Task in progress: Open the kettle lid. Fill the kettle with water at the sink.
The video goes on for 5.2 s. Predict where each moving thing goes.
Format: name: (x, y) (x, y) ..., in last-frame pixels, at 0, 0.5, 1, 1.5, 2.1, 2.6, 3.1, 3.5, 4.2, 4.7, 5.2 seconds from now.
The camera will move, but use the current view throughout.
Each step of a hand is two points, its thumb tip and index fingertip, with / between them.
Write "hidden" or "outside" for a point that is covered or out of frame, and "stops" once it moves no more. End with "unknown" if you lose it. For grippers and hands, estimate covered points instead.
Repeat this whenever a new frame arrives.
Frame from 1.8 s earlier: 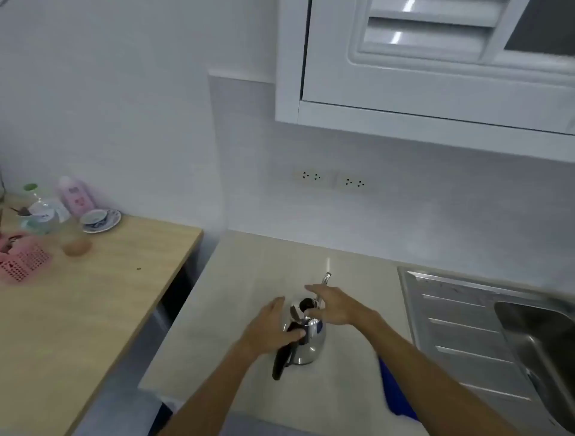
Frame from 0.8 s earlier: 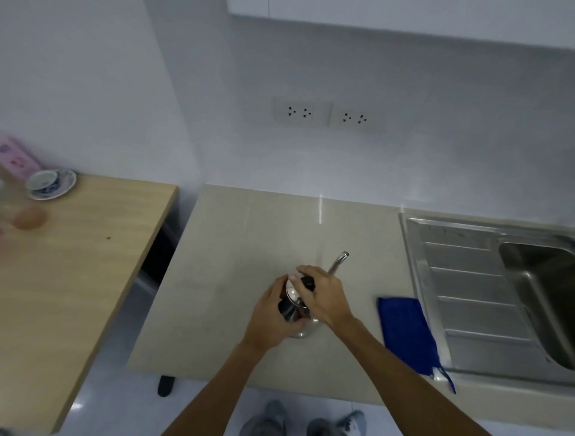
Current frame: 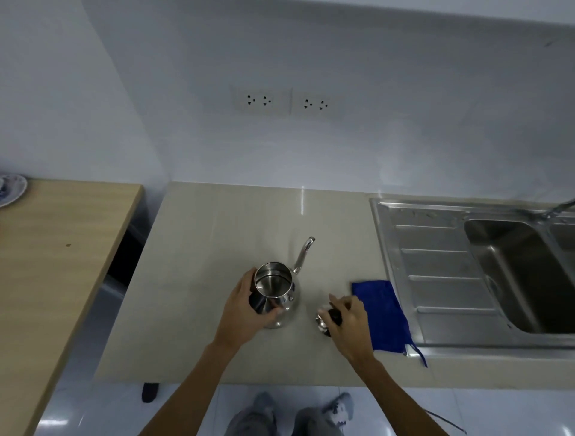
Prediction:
steel gooseneck kettle: (275, 298) (275, 297) (275, 297) (274, 298) (293, 290) (544, 351) outside outside outside outside outside
steel kettle lid with black knob: (329, 319) (321, 332) stops
left hand: (284, 310)/(261, 269) (283, 310)/(263, 270) (283, 311)/(257, 270) (249, 307)/(247, 311) (277, 303)/(272, 321) (554, 379)/(544, 384) outside outside outside outside outside
right hand: (320, 310)/(330, 299) (314, 337)/(322, 318) (312, 330)/(319, 318) (301, 271)/(295, 279) (316, 266)/(303, 273) (566, 329)/(561, 346) outside outside outside outside/(570, 210) (566, 218)/(558, 196)

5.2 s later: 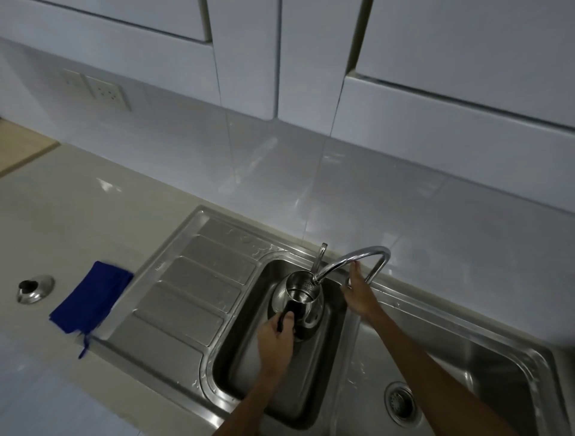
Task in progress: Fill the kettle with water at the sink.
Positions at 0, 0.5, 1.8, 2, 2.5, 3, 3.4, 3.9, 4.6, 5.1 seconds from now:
left hand: (290, 313)/(298, 323) (296, 317)/(304, 327) (299, 326)/(299, 343) stops
right hand: (342, 286)/(352, 260) (345, 286)/(345, 279) (325, 301)/(306, 315) stops

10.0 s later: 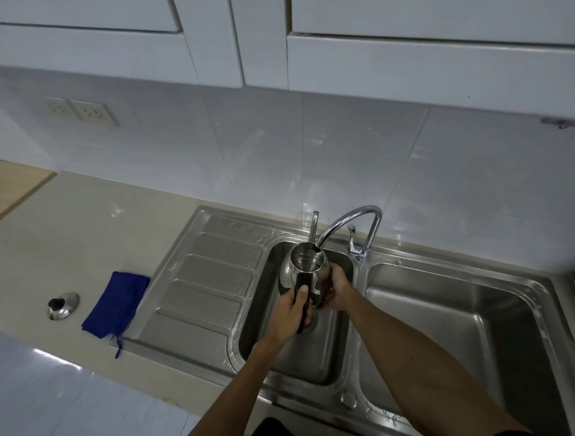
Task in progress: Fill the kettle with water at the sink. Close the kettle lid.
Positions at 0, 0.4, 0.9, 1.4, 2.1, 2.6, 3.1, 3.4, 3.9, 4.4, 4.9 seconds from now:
steel gooseneck kettle: (305, 271) (306, 271) (306, 269) (306, 269) (310, 268) (310, 272) (275, 301) (212, 312) (58, 309) (3, 273) (19, 247)
left hand: (304, 287)/(310, 303) (305, 285)/(311, 302) (304, 282)/(311, 298) (300, 281)/(312, 291) (304, 279)/(311, 291) (301, 282)/(308, 293) (261, 314)/(269, 330) (187, 329)/(199, 348) (16, 324)/(19, 349) outside outside
right hand: (326, 264)/(307, 280) (327, 263)/(309, 278) (326, 265)/(309, 278) (334, 263)/(319, 277) (341, 235)/(348, 228) (350, 249)/(354, 234) (299, 277)/(292, 287) (244, 283)/(235, 293) (105, 278)/(94, 282) (46, 252)/(39, 252) (53, 235)/(53, 236)

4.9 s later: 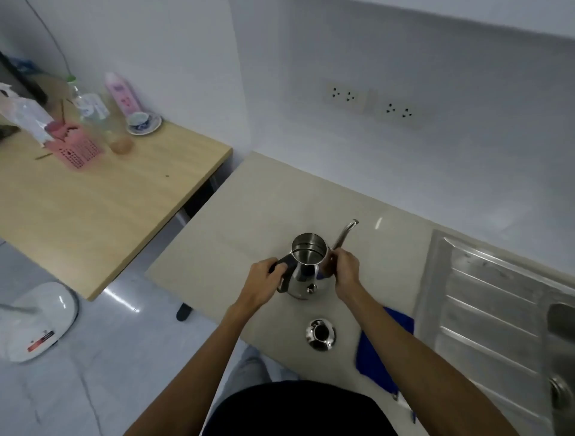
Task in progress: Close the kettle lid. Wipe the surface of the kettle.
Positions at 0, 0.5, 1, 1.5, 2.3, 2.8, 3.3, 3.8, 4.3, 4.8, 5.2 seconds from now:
steel gooseneck kettle: (308, 266) (307, 253) (306, 249) (303, 248) (302, 252) (302, 253) (302, 253) (304, 246) (313, 252) (316, 254) (312, 250)
steel kettle lid with black knob: (321, 333) (321, 333) (321, 333) (323, 330) (315, 236) stops
blue cloth: (381, 354) (381, 354) (381, 354) (381, 354) (381, 354) (381, 354) (381, 354) (381, 354) (391, 341) (390, 344) (336, 248)
left hand: (283, 265)/(281, 279) (283, 246)/(277, 255) (287, 241)/(280, 240) (300, 261)/(306, 227) (299, 261)/(301, 231) (299, 261)/(300, 227) (299, 263)/(300, 230) (309, 251)/(303, 226) (320, 229)/(329, 222) (317, 227)/(330, 222) (317, 223)/(325, 208)
right hand: (332, 254)/(328, 254) (335, 254)/(331, 253) (322, 309)/(324, 298) (324, 331)/(326, 319) (317, 238)/(316, 226) (316, 236)/(318, 226) (318, 238)/(318, 229) (327, 245)/(343, 230) (360, 322)/(381, 309) (364, 333)/(385, 311) (329, 250)/(342, 238)

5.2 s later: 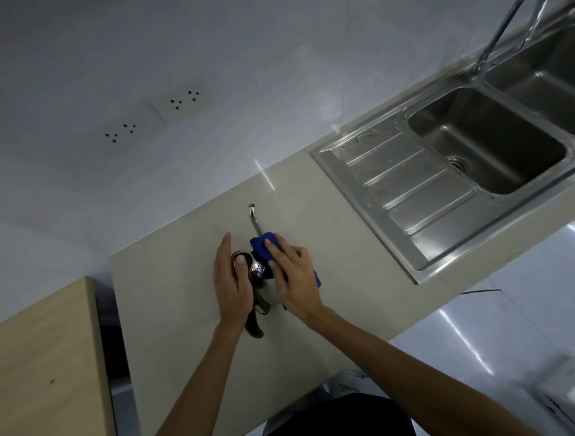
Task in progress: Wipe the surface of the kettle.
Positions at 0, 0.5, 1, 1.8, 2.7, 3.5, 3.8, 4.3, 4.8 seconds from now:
steel gooseneck kettle: (261, 277) (258, 274) (261, 274) (262, 272) (260, 271) (266, 272) (264, 273) (268, 273) (282, 268)
steel kettle lid with black knob: (249, 264) (249, 264) (249, 264) (249, 264) (249, 264) (249, 264) (249, 264) (253, 260) (273, 252)
blue cloth: (274, 251) (269, 266) (280, 267) (284, 267) (274, 274) (287, 282) (285, 265) (282, 246) (327, 263)
left hand: (239, 255)/(229, 235) (235, 253)/(232, 239) (234, 254)/(231, 236) (233, 253)/(233, 237) (234, 253)/(229, 236) (238, 254)/(233, 237) (235, 252)/(231, 235) (249, 255)/(237, 240) (265, 244)/(257, 221)
right hand: (273, 261)/(269, 240) (273, 246)/(263, 238) (283, 246)/(271, 242) (285, 247)/(276, 256) (280, 262)/(281, 249) (286, 280)/(295, 272) (284, 242)/(277, 244) (266, 222)/(264, 237) (329, 245)/(318, 254)

